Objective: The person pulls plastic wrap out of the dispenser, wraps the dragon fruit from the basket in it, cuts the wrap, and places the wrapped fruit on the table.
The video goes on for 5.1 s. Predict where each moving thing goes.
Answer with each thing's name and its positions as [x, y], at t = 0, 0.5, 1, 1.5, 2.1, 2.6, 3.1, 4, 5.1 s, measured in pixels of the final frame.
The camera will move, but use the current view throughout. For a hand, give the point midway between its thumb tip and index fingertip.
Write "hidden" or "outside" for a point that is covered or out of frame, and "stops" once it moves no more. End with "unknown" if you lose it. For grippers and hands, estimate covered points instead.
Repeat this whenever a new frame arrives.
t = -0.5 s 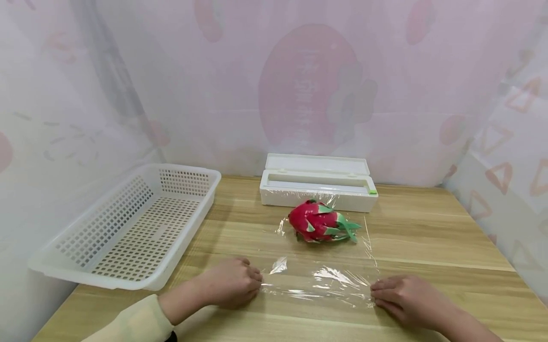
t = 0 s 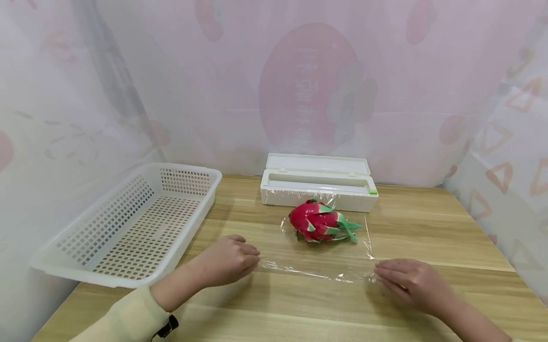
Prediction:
clear plastic wrap sheet: [320, 247] [322, 231] [324, 220] [323, 218] [324, 218] [324, 218] [325, 218] [326, 219] [319, 218]
left hand: [249, 263] [251, 237] [251, 217] [254, 205] [259, 202] [272, 197] [294, 228] unknown
right hand: [371, 275] [374, 249] [373, 228] [370, 213] [360, 209] [356, 211] [356, 210] [361, 205] [322, 224]

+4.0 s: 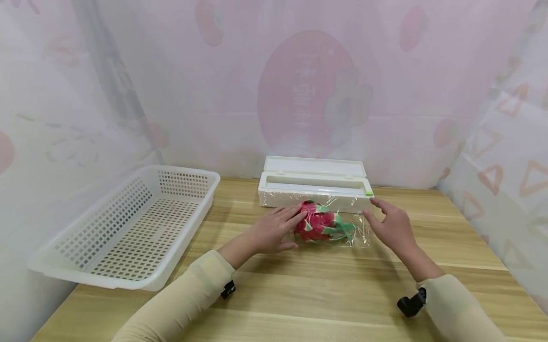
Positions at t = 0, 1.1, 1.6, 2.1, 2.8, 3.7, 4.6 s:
right hand: [357, 206] [319, 225] stops

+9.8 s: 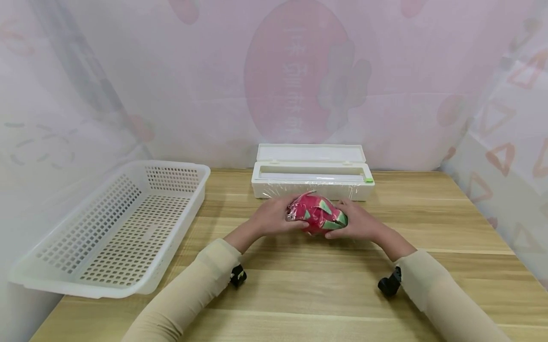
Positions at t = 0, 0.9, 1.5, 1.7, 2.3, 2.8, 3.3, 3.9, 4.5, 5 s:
red and green dragon fruit: [317, 215] [316, 218] [317, 219] [318, 220] [319, 220] [322, 220] [334, 225] stops
clear plastic wrap sheet: [315, 210] [314, 213] [314, 214] [315, 215] [316, 215] [318, 214] [290, 209] stops
left hand: [298, 209] [300, 214] [298, 217] [298, 218] [296, 214] [303, 208] [322, 195] [353, 187] [360, 178] [352, 175]
right hand: [319, 222] [318, 223] [319, 224] [320, 225] [324, 222] [329, 214] [350, 188] [353, 180] [356, 184] [351, 184]

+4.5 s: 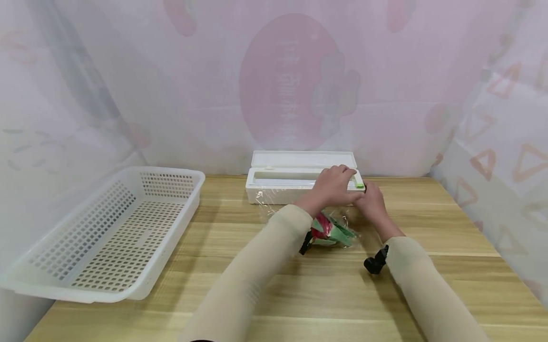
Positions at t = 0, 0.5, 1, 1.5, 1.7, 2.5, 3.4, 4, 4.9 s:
left hand: [351, 183] [344, 180] [349, 184] [350, 189] [349, 189] [347, 186] [336, 187] [329, 184] [316, 185]

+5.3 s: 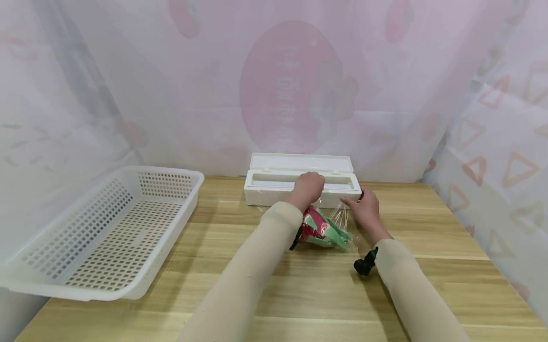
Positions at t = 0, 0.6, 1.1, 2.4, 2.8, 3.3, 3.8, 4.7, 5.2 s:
small green cutter slider: hidden hidden hidden hidden [293, 186] [284, 186] [279, 186] [261, 186] [254, 185]
left hand: [309, 188] [307, 188] [301, 187] [291, 186] [281, 186] [273, 185] [268, 185] [251, 185] [243, 185]

